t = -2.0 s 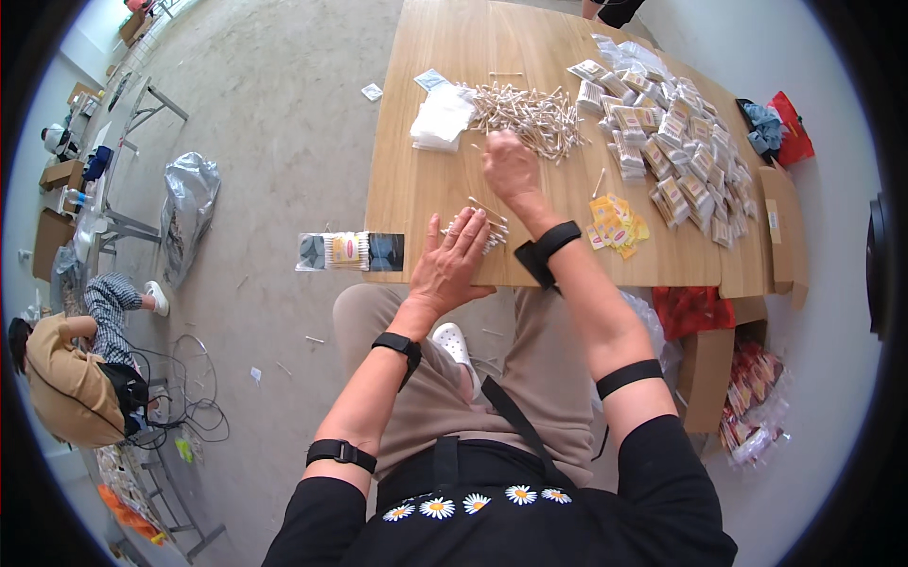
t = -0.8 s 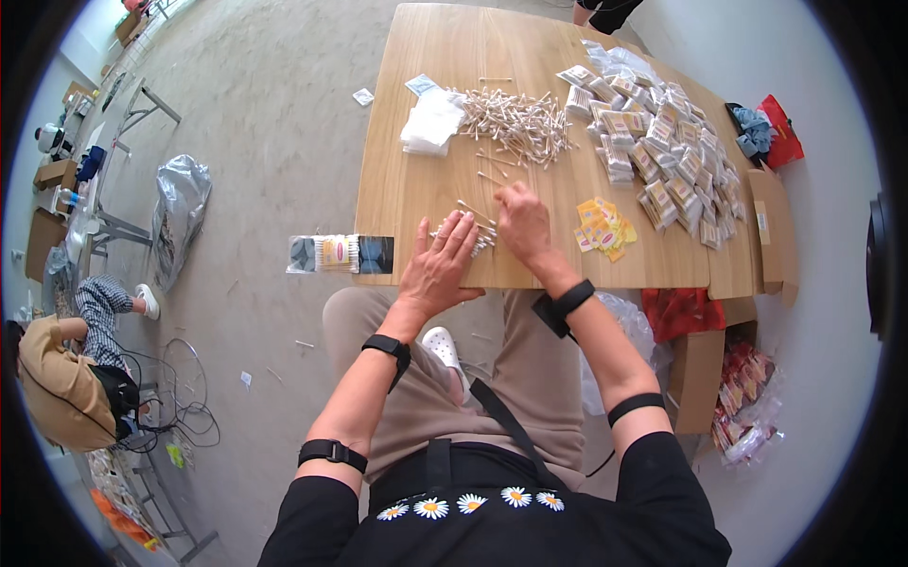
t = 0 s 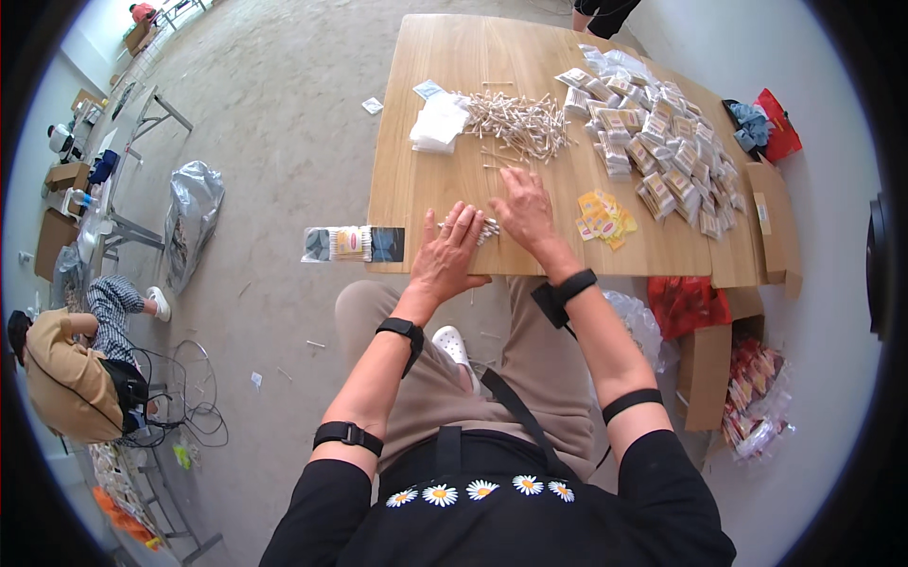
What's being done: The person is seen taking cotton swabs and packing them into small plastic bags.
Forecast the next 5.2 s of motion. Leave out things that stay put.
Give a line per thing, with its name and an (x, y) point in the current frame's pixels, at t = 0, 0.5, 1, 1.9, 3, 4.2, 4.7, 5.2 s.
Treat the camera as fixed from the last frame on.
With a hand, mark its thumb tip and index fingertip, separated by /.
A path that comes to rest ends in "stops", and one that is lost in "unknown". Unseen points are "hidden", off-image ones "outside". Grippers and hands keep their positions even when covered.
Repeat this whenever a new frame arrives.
bunch of cotton swabs: (485, 228) (475, 234) (473, 231) (470, 235) (457, 236) (444, 239) (437, 240) hidden
left hand: (485, 283)/(481, 215) (461, 275)/(470, 219) (464, 277)/(467, 215) (456, 282)/(465, 220) (449, 273)/(448, 214) (433, 279)/(425, 223) (437, 280)/(426, 219) (438, 271)/(439, 222)
right hand: (497, 203)/(507, 174) (470, 292)/(484, 222) (469, 283)/(486, 217) (468, 277)/(484, 213) (468, 265)/(470, 214) (461, 261)/(462, 216) (446, 271)/(448, 222) (450, 270)/(450, 220)

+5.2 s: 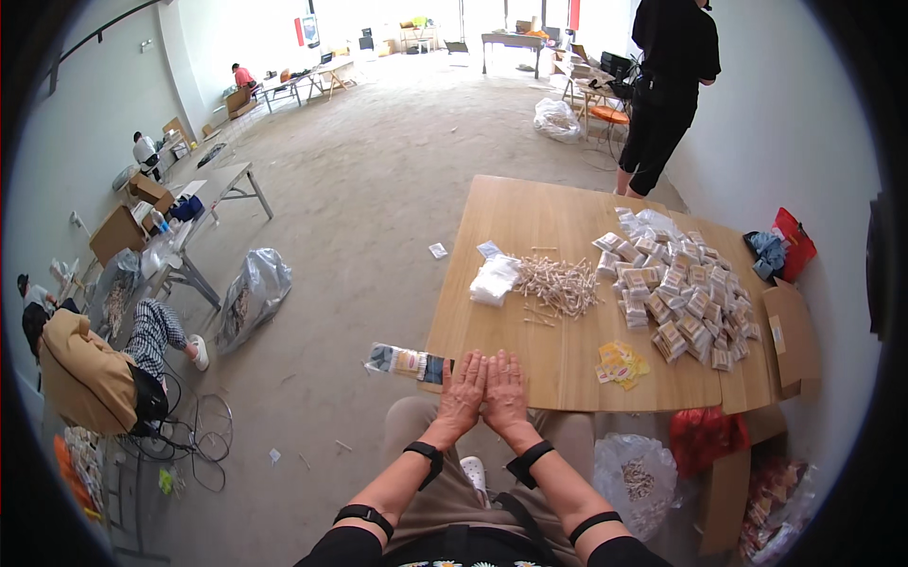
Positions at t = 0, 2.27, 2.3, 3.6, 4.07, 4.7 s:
left hand: (476, 401)/(483, 360) (483, 394)/(482, 357) (483, 394)/(481, 356) (450, 410)/(448, 395) (467, 394)/(470, 384) (466, 389)/(470, 379)

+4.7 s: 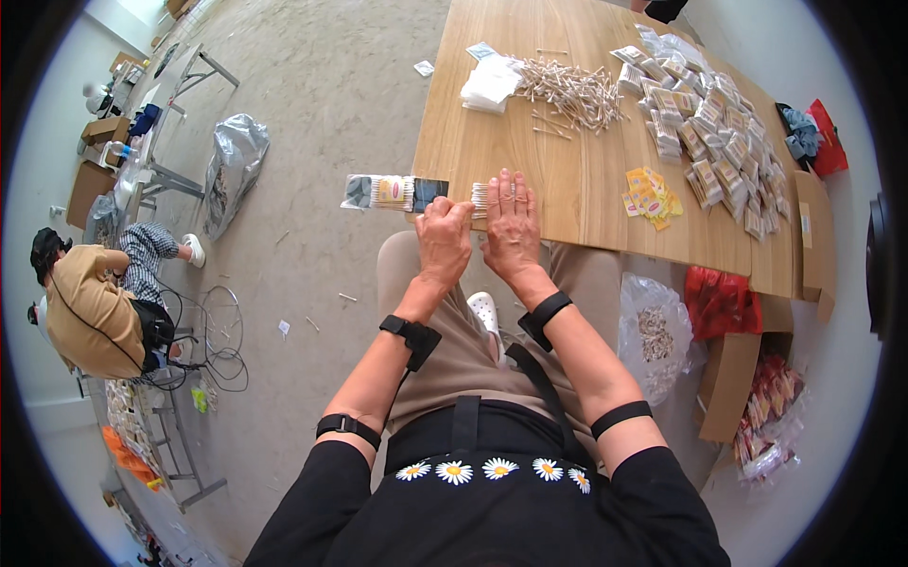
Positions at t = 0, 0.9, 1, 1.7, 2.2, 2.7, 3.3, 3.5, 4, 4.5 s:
left hand: (468, 219)/(472, 206) (465, 214)/(471, 203) (465, 212)/(471, 200) (464, 207)/(470, 194) (466, 207)/(472, 189) (475, 252)/(469, 193) (480, 248)/(482, 188) (482, 251)/(481, 188) (394, 210)/(397, 218) (388, 186)/(394, 193)

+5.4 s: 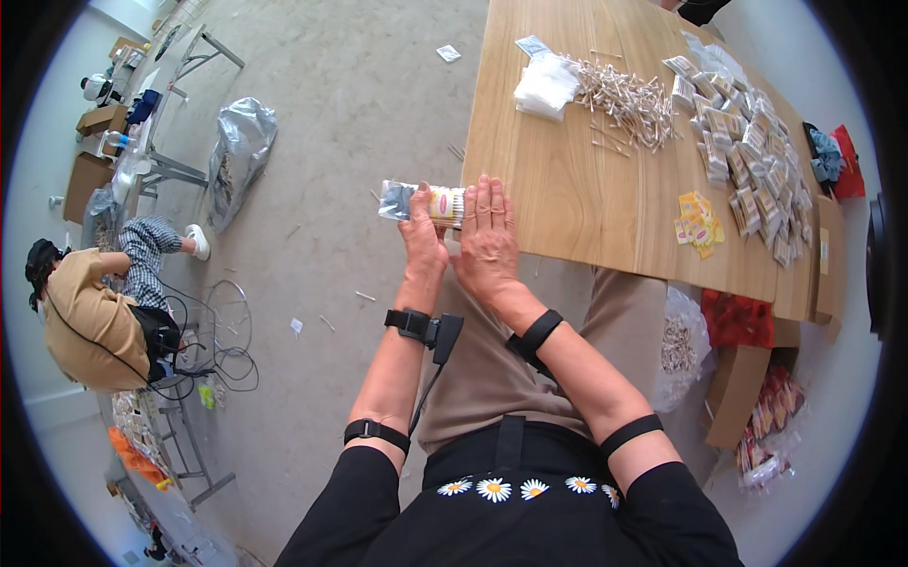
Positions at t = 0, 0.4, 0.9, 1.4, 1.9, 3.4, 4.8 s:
small clear plastic swab bag with yellow label: (428, 203) (430, 203) (429, 205) (428, 206) (428, 203) (418, 208) (446, 263)
left hand: (421, 185)/(424, 188) (424, 186)/(424, 188) (423, 188)/(426, 192) (418, 186)/(424, 190) (412, 183)/(413, 189) (420, 188)/(427, 193) (434, 205)/(449, 215)
right hand: (454, 248)/(477, 185) (476, 259)/(508, 188) (460, 256)/(489, 186) (453, 240)/(469, 182) (453, 250)/(472, 181) (448, 227)/(445, 187) (493, 245)/(496, 243)

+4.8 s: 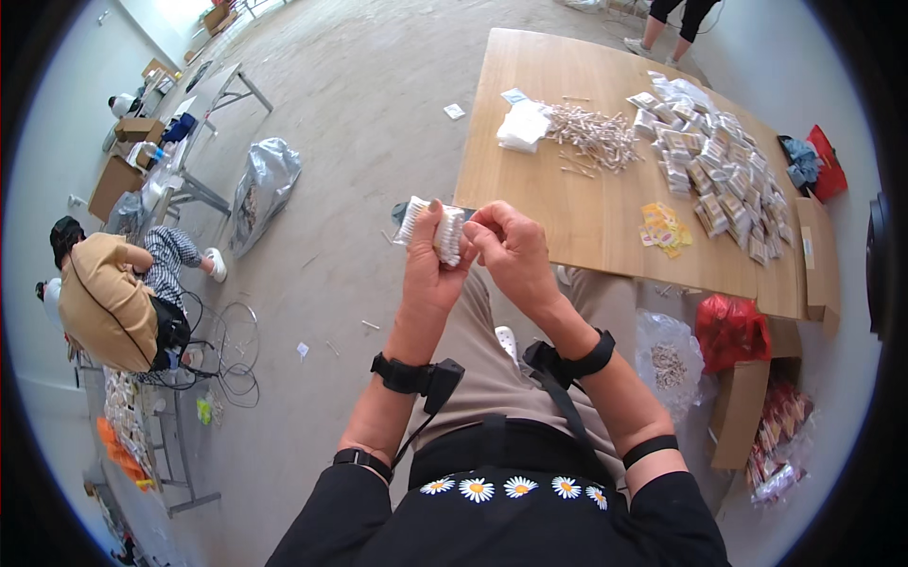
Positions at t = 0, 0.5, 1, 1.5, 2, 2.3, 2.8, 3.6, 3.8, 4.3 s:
small clear plastic swab bag with yellow label: (433, 230) (496, 233) (504, 222) (514, 221) (510, 217) (507, 219) (511, 223) (517, 229) (513, 228) (508, 223)
left hand: (428, 201)/(440, 212) (499, 205)/(505, 215) (500, 190)/(503, 203) (508, 187)/(514, 197) (499, 181)/(508, 206) (490, 184)/(502, 207) (500, 189)/(511, 203) (509, 196)/(527, 211) (501, 195)/(519, 208) (494, 191)/(507, 203)
right hand: (471, 228)/(474, 230) (539, 235)/(539, 245) (534, 255)/(532, 264) (547, 246)/(546, 256) (530, 255)/(535, 258) (534, 251)/(534, 256) (536, 248)/(537, 255) (554, 226)/(550, 230) (550, 226)/(546, 231) (539, 239)/(538, 246)

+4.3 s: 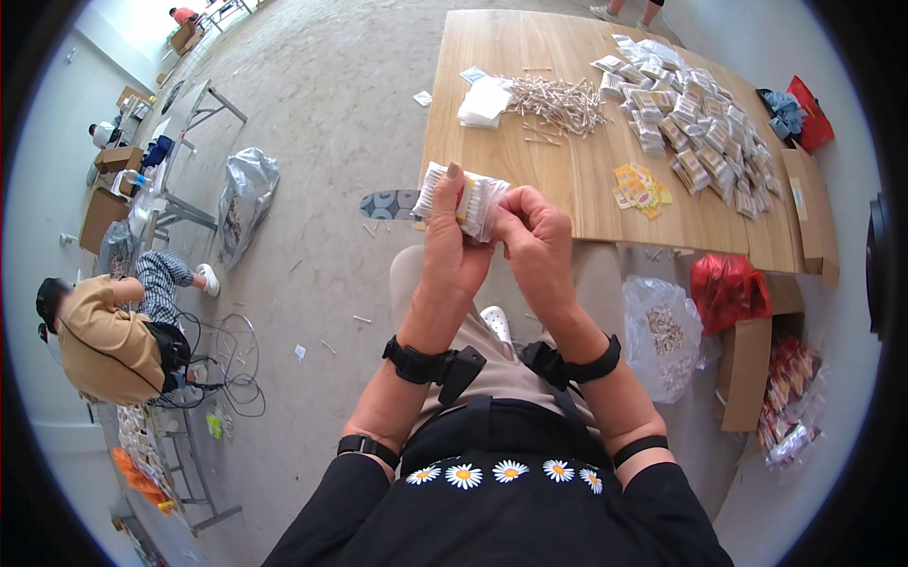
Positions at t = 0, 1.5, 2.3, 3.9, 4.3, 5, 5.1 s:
small clear plastic swab bag with yellow label: (463, 200) (503, 237) (515, 248) (517, 251) (515, 251) (510, 259) (509, 259)
left hand: (445, 170)/(461, 180) (487, 230)/(490, 200) (489, 240)/(494, 198) (480, 246)/(480, 203) (481, 248)/(479, 214) (492, 247)/(496, 216) (491, 249)/(495, 218)
right hand: (495, 212)/(495, 220) (519, 244)/(531, 233) (499, 274)/(499, 260) (507, 278)/(507, 265) (506, 279)/(506, 267) stops

